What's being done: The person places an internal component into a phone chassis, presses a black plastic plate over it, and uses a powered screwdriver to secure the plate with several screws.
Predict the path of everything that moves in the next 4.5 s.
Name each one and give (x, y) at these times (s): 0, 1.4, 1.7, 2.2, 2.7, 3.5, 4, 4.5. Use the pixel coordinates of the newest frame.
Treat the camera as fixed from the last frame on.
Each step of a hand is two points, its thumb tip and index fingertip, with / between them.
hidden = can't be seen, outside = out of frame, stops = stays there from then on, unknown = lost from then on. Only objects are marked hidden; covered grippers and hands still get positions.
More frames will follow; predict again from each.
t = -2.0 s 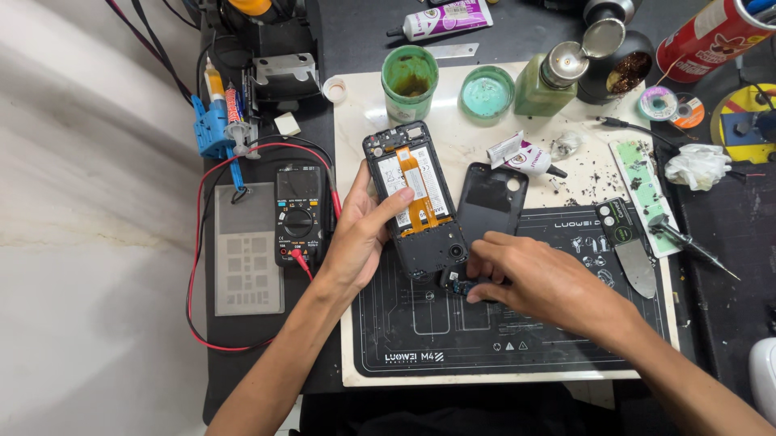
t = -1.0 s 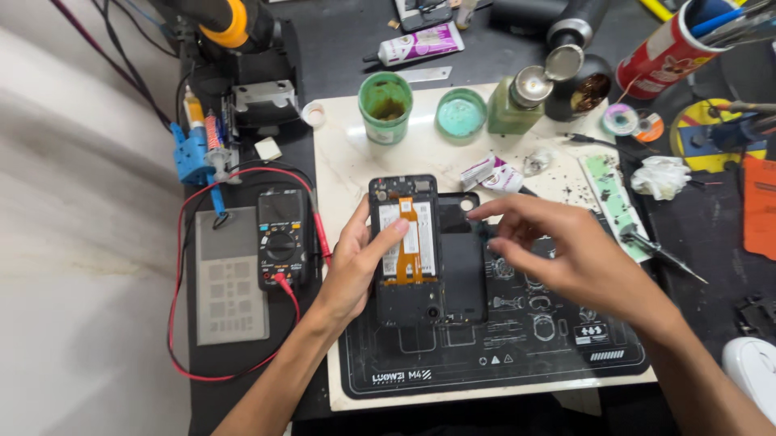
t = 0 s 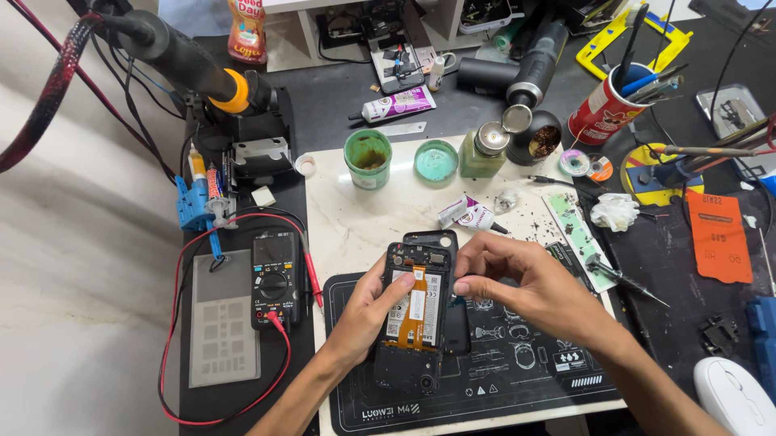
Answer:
small blue circuit board: (460, 288) (462, 260) (458, 265) (439, 262) (421, 269) stops
left hand: (409, 277)/(423, 254) (407, 281)/(424, 260) (408, 281)/(425, 261) (411, 283)/(427, 263) (423, 291)/(436, 273) (422, 291)/(434, 273) (414, 285)/(433, 264) (407, 278)/(432, 274)
right hand: (456, 290)/(462, 284) (465, 266)/(455, 229) (471, 253)/(454, 241) (458, 275)/(465, 266) (447, 284)/(440, 263) (451, 297)/(432, 264) (440, 305)/(428, 272) (440, 298)/(431, 269)

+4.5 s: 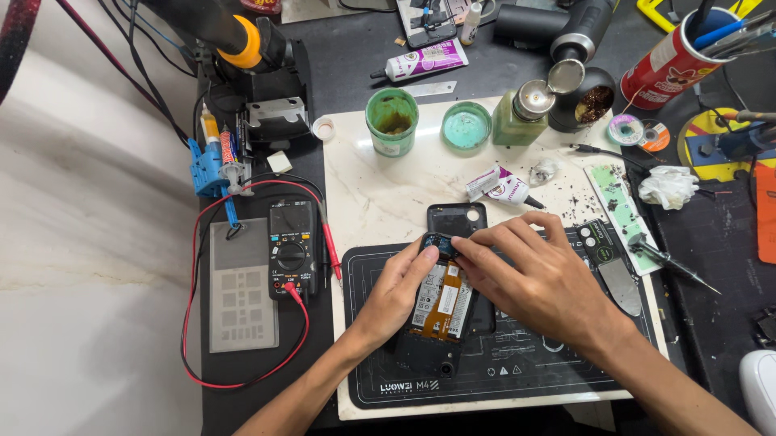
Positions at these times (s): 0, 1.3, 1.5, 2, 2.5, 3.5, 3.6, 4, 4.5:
small blue circuit board: (441, 246) (448, 257) (449, 257) (452, 263) (446, 261) (445, 263) stops
left hand: (432, 253)/(457, 249) (440, 263)/(464, 266) (443, 268)/(466, 266) (443, 269)/(465, 275) (439, 265)/(462, 268) (448, 280)/(462, 272) (446, 275)/(458, 279) (449, 278)/(456, 282) (446, 280)/(444, 293)
right hand: (466, 275)/(459, 243) (467, 263)/(460, 265) (467, 264)/(463, 264) (469, 273)/(467, 272) (465, 268)/(457, 269) (463, 278)/(460, 273) stops

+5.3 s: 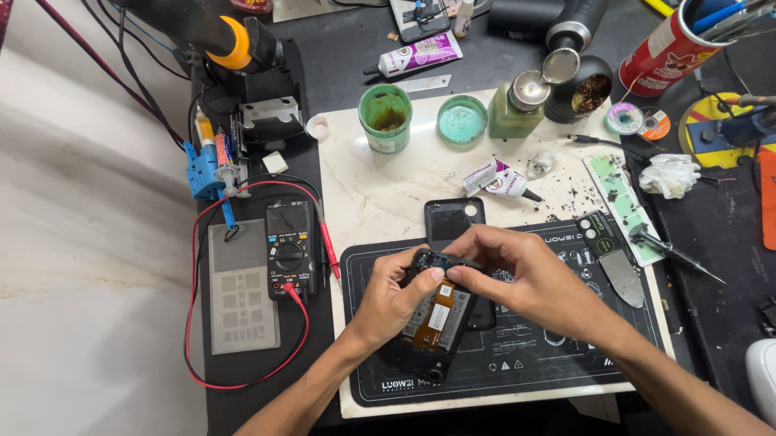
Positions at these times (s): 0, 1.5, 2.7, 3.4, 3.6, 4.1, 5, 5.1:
open phone chassis with battery and orange flex cable: (434, 315) (601, 347) (589, 428) (564, 366) (584, 363) (648, 367) (610, 319) (607, 314)
small blue circuit board: (436, 262) (602, 270) (595, 360) (564, 288) (585, 284) (652, 288) (609, 243) (605, 238)
left hand: (441, 271)/(445, 281) (601, 279)/(610, 292) (593, 371)/(602, 380) (563, 299)/(575, 309) (583, 293)/(594, 303) (649, 297)/(656, 312) (606, 252)/(618, 263) (603, 247)/(618, 257)
right hand: (454, 279)/(448, 266) outside (752, 253)/(749, 244) (733, 341)/(733, 328) (704, 363)/(728, 361) outside (652, 183)/(673, 172) (653, 179)/(673, 174)

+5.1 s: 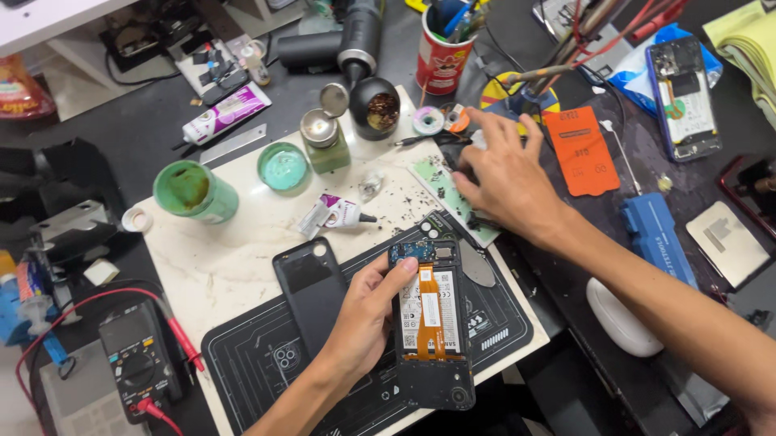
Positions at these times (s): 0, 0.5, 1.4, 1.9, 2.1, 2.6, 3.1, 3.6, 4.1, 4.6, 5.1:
open phone chassis with battery and orange flex cable: (430, 322) (380, 326) (373, 343) (371, 347) (368, 347) (362, 350) (361, 349) (353, 346) (351, 345) (348, 346) (344, 348)
small blue circuit board: (412, 252) (354, 266) (340, 289) (351, 289) (349, 289) (344, 292) (343, 292) (336, 290) (333, 289) stops
black plastic plate: hidden (392, 248) (360, 282) (398, 228) (392, 232) (390, 233) (391, 233) (391, 236) (389, 237) (389, 239) (381, 256)
left hand: (409, 262)/(431, 265) (358, 277)/(379, 268) (354, 305)/(374, 284) (352, 305)/(373, 293) (348, 303)/(369, 293) (345, 301)/(364, 300) (344, 304)/(361, 303) (336, 303)/(354, 292) (334, 302)/(353, 289) (333, 302)/(351, 295) (329, 300)/(347, 295)
right hand: (454, 181)/(469, 172) (407, 245)/(399, 241) (394, 304)/(370, 280) (421, 253)/(413, 223) (417, 261)/(408, 230) (416, 259)/(406, 231) (415, 261)/(406, 230) (417, 262)/(405, 231) (416, 262)/(405, 234) (417, 265)/(405, 236) (409, 281)/(394, 251)

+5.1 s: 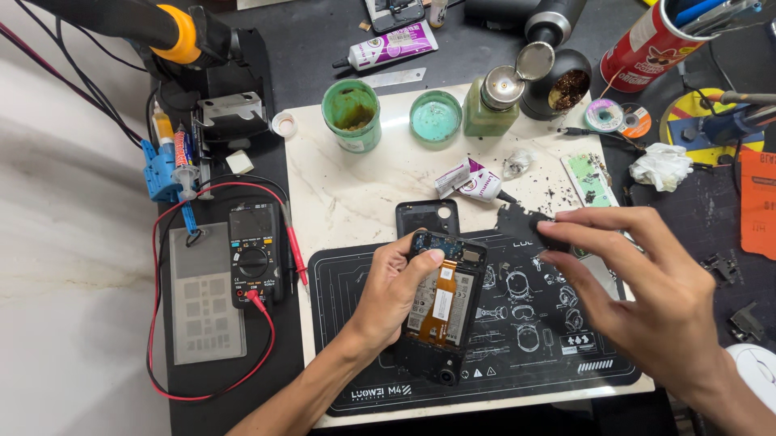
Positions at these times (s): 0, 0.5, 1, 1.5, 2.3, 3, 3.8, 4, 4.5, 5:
open phone chassis with battery and orange flex cable: (440, 306) (467, 314) (460, 311) (452, 315) (471, 316) (471, 317) (466, 328) (464, 332) (461, 328) (457, 324)
small blue circuit board: (438, 245) (458, 249) (455, 251) (452, 257) (447, 251) hidden hidden hidden hidden hidden
black plastic plate: (526, 226) (527, 223) (533, 222) (536, 223) (477, 253) (477, 255) (483, 268) (482, 269) (479, 267) (476, 259)
left hand: (439, 254)/(455, 255) (450, 264)/(475, 258) (450, 265)/(473, 260) (450, 270)/(460, 279) (466, 275)/(482, 259) (457, 264)/(481, 260) (448, 263)/(473, 278) (450, 263)/(477, 280) (456, 260)/(479, 276) (448, 252)/(476, 262)
right hand: (547, 262)/(549, 225) (550, 263)/(548, 224) (557, 261)/(558, 224) (561, 264)/(561, 226) (512, 293)/(495, 257) (529, 298)/(486, 259) (525, 266)/(528, 290) (520, 274)/(510, 301) (510, 272)/(496, 294) (498, 282)/(488, 294)

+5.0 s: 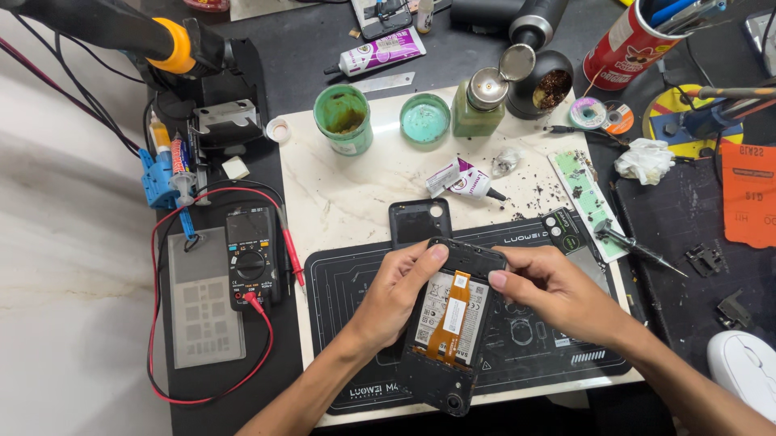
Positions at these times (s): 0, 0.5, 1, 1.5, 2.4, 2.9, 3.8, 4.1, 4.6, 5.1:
open phone chassis with battery and orange flex cable: (451, 322) (447, 320) (444, 315) (449, 314) (491, 237) (493, 254) (528, 273) (533, 277) (529, 279) (527, 279)
black plastic plate: (468, 258) (468, 257) (466, 257) (474, 250) (512, 166) (517, 188) (540, 203) (546, 204) stops
black precision screwdriver: (634, 245) (634, 245) (634, 245) (646, 244) (644, 190) (696, 128) (672, 160) (658, 180) (661, 194) (672, 208)
left hand: (440, 251)/(468, 261) (445, 250)/(465, 269) (444, 250)/(466, 266) (445, 234)/(472, 254) (504, 174)/(513, 186) (516, 198)/(515, 186) (545, 234)/(555, 226) (555, 244)/(563, 239) (550, 236)/(552, 239) (555, 250)/(553, 251)
right hand: (490, 279)/(481, 292) (485, 279)/(502, 281) (481, 279)/(484, 289) (640, 263)/(669, 236) (595, 201)/(617, 179) (650, 146)/(673, 124) (642, 184)/(648, 156) (627, 207)/(634, 171) (625, 224)/(639, 184) (620, 234)/(643, 199)

